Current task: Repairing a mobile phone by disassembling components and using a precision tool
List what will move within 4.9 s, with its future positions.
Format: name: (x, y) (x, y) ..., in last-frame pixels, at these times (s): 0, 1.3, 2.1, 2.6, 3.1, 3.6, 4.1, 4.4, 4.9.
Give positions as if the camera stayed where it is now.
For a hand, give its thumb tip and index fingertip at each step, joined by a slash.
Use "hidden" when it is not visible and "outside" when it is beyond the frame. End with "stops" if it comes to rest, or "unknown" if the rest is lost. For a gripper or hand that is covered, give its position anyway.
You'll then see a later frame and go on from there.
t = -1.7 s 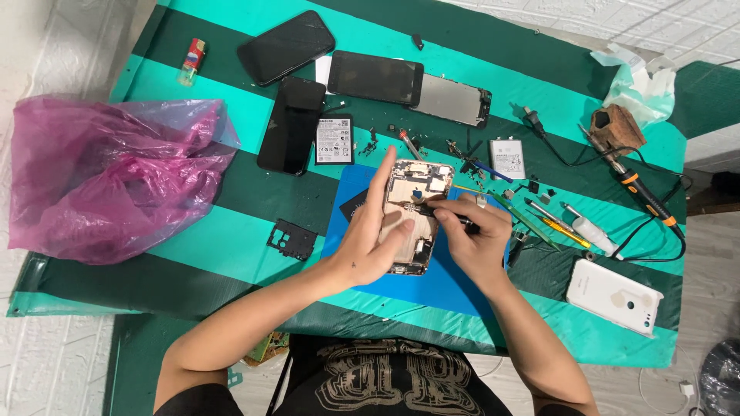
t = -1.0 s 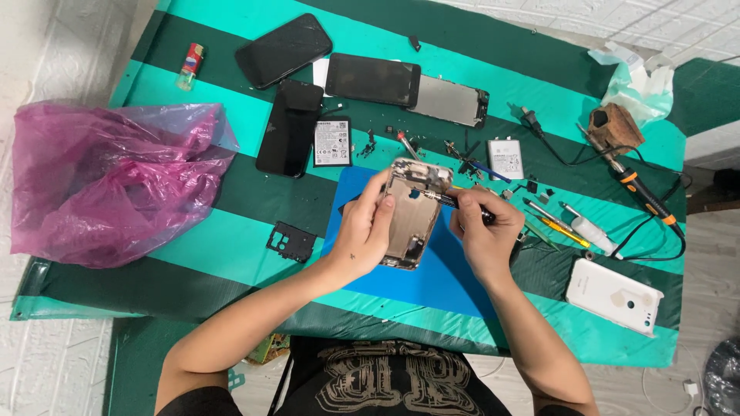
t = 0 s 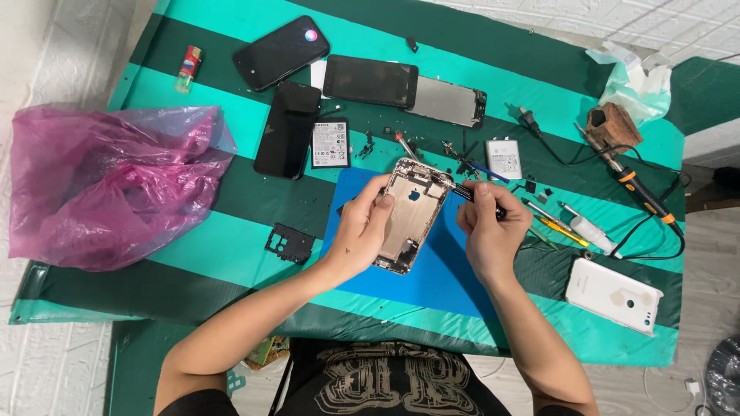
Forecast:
black precision screwdriver: (471, 196) (474, 167) (457, 184) (450, 189) (451, 196) (448, 202) (457, 200) (466, 205) (443, 205)
left hand: (385, 202)/(400, 187) (387, 199)/(403, 198) (376, 195)/(396, 193) (379, 198)/(395, 195) (378, 197)/(392, 176) (377, 196)/(390, 170) (378, 193)/(392, 172) (379, 193)/(393, 173) (389, 199)/(401, 173)
right hand: (481, 186)/(464, 185) (494, 180)/(484, 166) (449, 191)/(440, 192) (443, 192)/(431, 198) (440, 199)/(435, 205) (438, 204)/(430, 200) (464, 190)/(446, 187) (456, 196)/(450, 175) (424, 205)/(418, 200)

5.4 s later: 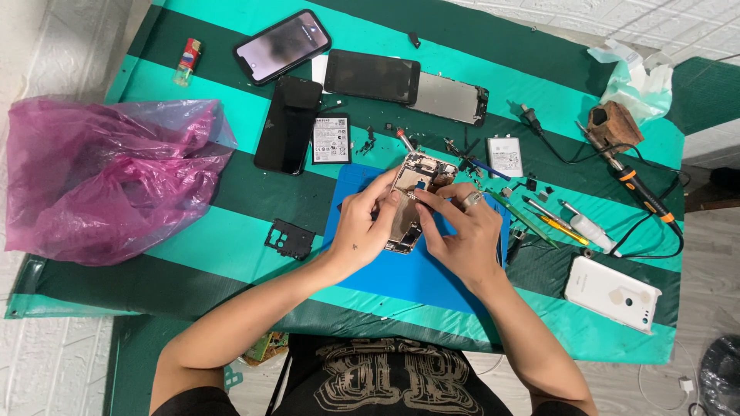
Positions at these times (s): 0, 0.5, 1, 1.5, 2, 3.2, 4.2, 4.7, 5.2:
opened rose-gold phone housing: (413, 202) (414, 202) (414, 204) (413, 205) (411, 205) (405, 221) (401, 256) stops
black precision screwdriver: (446, 202) (448, 204) (447, 204) (447, 204) (443, 205) (445, 205) (443, 198) (437, 202) (431, 209)
left hand: (394, 196)/(406, 170) (392, 195)/(406, 170) (395, 195)/(409, 169) (394, 195)/(409, 167) (395, 193)/(411, 166) (399, 197)/(406, 191) (401, 207)/(395, 210) (391, 192)/(389, 198) (369, 172)/(369, 172)
right hand: (422, 201)/(416, 196) (422, 201)/(417, 196) (424, 201)/(416, 195) (423, 201)/(415, 196) (425, 200)/(417, 195) (435, 198)/(426, 192) (434, 190)/(424, 187) (426, 200)/(418, 199) (422, 207)/(415, 205)

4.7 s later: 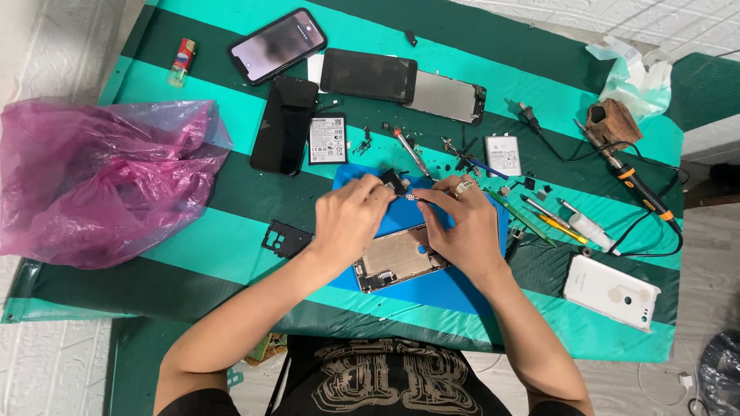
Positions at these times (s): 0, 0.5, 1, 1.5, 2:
black precision screwdriver: (435, 203) (429, 210) (427, 215) (422, 217) (441, 206)
left hand: (388, 193)/(386, 199) (366, 173)/(366, 172) (365, 173)/(372, 170) (361, 171)/(370, 169) (333, 226)/(305, 211)
right hand: (423, 200)/(415, 200) (420, 207)/(413, 205) (417, 214)/(411, 210) (416, 221)/(411, 217) (547, 236)/(636, 185)

